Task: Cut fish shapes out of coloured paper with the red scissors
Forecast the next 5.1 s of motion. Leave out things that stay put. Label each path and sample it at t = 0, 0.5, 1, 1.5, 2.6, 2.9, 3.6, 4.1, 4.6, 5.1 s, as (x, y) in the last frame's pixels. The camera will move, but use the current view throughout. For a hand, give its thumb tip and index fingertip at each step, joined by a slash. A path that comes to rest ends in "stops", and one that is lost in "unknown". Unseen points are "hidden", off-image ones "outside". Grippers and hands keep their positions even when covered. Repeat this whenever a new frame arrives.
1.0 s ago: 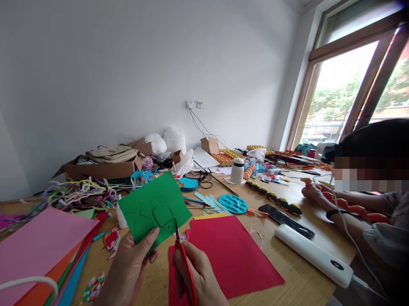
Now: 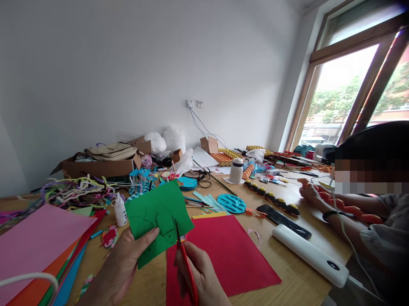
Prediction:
red scissors: (183, 252) (184, 255) (186, 257) (188, 257) (189, 255) (190, 255) (199, 241) (188, 258) (191, 263) (190, 263)
green paper with fish drawing: (159, 218) (161, 223) (164, 228) (166, 233) (169, 239) (169, 242) (180, 217) (162, 221) (159, 225) (161, 227)
left hand: (162, 226)/(165, 214) (164, 227)/(167, 215) (167, 233)/(168, 218) (170, 238)/(172, 221) (174, 246)/(176, 228) (176, 249)/(179, 233) (169, 239)/(175, 225) (162, 225)/(162, 209) (158, 226)/(158, 221) (157, 229)/(159, 215)
right hand: (176, 246)/(179, 268) (178, 249)/(186, 272) (180, 247)/(185, 274) (181, 249)/(185, 274) (183, 249)/(188, 272) (184, 247)/(189, 272) (194, 230)/(188, 251) (183, 248)/(180, 272) (188, 253)/(190, 290) (184, 256)/(185, 286)

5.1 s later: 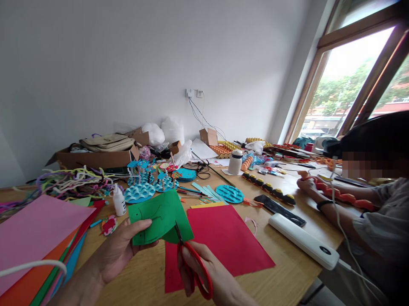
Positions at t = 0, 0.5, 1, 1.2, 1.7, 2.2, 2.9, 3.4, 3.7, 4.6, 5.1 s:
red scissors: (188, 250) (186, 252) (187, 251) (188, 250) (188, 251) (191, 249) (191, 250) (192, 248) (192, 248) (197, 249) (205, 240)
green paper with fish drawing: (158, 217) (158, 217) (161, 220) (161, 222) (161, 223) (162, 224) (165, 227) (165, 230) (166, 231) (171, 240) (168, 239)
left hand: (155, 218)/(156, 205) (155, 219)/(156, 215) (156, 220)/(161, 212) (158, 221)/(162, 211) (158, 222)/(162, 215) (160, 224)/(162, 220) (166, 227)/(167, 225) (165, 230)/(170, 225) (166, 231)/(169, 230) (174, 238)/(181, 229) (171, 237)/(176, 227)
right hand: (182, 244)/(183, 272) (179, 244)/(182, 267) (180, 242)/(180, 268) (182, 243)/(183, 266) (181, 241)/(181, 267) (183, 239)/(179, 265) (185, 238)/(180, 261) (184, 237)/(184, 260) (186, 239)/(184, 262) (192, 240)/(189, 263) (202, 229)/(197, 248)

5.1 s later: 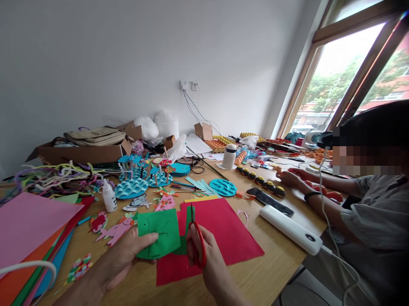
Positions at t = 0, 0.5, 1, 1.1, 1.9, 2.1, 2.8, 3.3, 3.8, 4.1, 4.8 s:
red scissors: (196, 233) (187, 199) (185, 203) (187, 204) (194, 202) (200, 192) (191, 184) (187, 189) (180, 213) (186, 221) (188, 225)
green paper with fish drawing: (159, 233) (150, 221) (146, 220) (148, 222) (168, 244) (168, 247) (173, 236) (178, 237) (178, 237) (178, 237) (181, 247)
L-shaped green paper offcut: (184, 243) (184, 243) (184, 243) (184, 243) (183, 217) (182, 206) (164, 195) (97, 175) outside (29, 208) (29, 208)
left hand: (162, 231)/(167, 221) (156, 222)/(156, 221) (153, 221)/(150, 221) (153, 223)/(150, 223) (166, 237)/(172, 242) (168, 240)/(173, 246) (156, 211)/(169, 212) (109, 191)/(106, 191) (9, 214)/(12, 213) (66, 222)/(73, 210) (175, 245)/(180, 231)
right hand: (193, 222)/(188, 241) (185, 206)/(192, 204) (190, 215)/(188, 208) (192, 218)/(189, 209) (195, 210)/(194, 206) (197, 201)/(198, 198) (185, 193)/(185, 189) (177, 197)/(180, 195) (188, 219)/(185, 219) (194, 225)/(189, 223) (196, 238)/(192, 230)

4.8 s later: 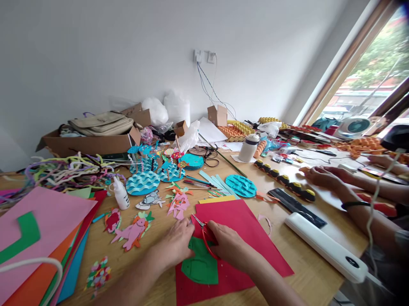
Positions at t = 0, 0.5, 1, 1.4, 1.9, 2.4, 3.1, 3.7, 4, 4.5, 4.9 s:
red scissors: (204, 232) (218, 221) (208, 205) (201, 202) (184, 230) (183, 230) (184, 228) stops
green paper with fish drawing: (200, 263) (200, 247) (186, 206) (177, 208) (152, 188) (163, 195) (166, 196) (170, 200) (170, 201) (174, 204) (174, 205)
left hand: (192, 256)/(196, 238) (189, 240)/(195, 230) (182, 213)/(180, 208) (180, 213)/(180, 211) (162, 197)/(159, 197) (171, 205)/(168, 203) (171, 205)/(167, 214) (176, 208)/(174, 211) (176, 208)/(176, 210) (178, 211)/(180, 213) (175, 207)/(176, 205)
right hand: (215, 249)/(209, 238) (214, 228)/(217, 225) (194, 214)/(198, 204) (190, 211)/(196, 207) (177, 231)/(187, 240) (176, 230)/(185, 240) (178, 227)/(187, 240) (179, 227)/(186, 242) (177, 226)/(184, 242) (179, 226)/(184, 242) (181, 225)/(186, 241)

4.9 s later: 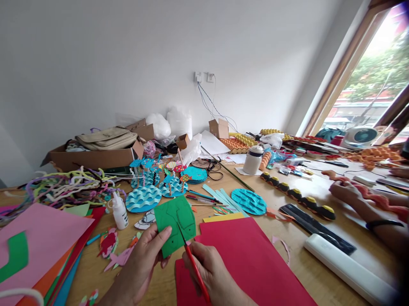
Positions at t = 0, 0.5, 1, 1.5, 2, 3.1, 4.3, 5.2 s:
red scissors: (189, 252) (191, 254) (191, 257) (191, 256) (190, 256) (194, 262) (222, 237) (199, 229)
green paper with fish drawing: (175, 224) (177, 229) (177, 230) (177, 233) (178, 235) (179, 252) (179, 243) (176, 247)
left hand: (176, 227)/(178, 224) (179, 229)/(182, 229) (180, 232)/(178, 242) (177, 233)/(176, 242) (179, 235)/(175, 246) (181, 236)/(182, 245) (183, 232)/(180, 239) (169, 236)/(173, 228)
right hand: (183, 249)/(190, 270) (183, 250)/(191, 272) (182, 252)/(184, 274) (183, 251)/(186, 274) (181, 252)/(182, 272) (183, 252)/(172, 265) (207, 240)/(216, 242) (194, 245)/(196, 234)

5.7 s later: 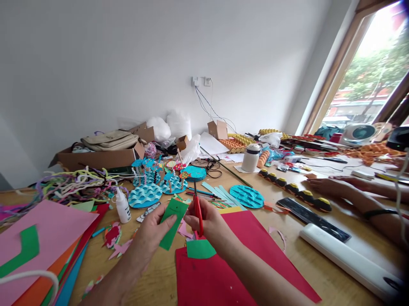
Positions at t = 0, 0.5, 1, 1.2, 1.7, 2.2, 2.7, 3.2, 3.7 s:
red scissors: (197, 208) (199, 210) (195, 220) (189, 224) (193, 223) (185, 240) (184, 242) stops
green paper with fish drawing: (173, 223) (172, 221) (168, 221) (167, 220) (164, 212) (150, 202) stops
left hand: (181, 214)/(182, 209) (181, 221)/(182, 215) (174, 215)/(176, 208) (173, 214)/(174, 207) (174, 218)/(176, 214) (163, 209)/(164, 207) stops
right hand: (183, 217)/(191, 211) (184, 220)/(192, 213) (180, 227)/(187, 221) (173, 239)/(183, 227) (181, 229)/(186, 229) (178, 242)/(188, 254) (174, 245)/(187, 258) (173, 245)/(188, 259) (173, 241)/(190, 259)

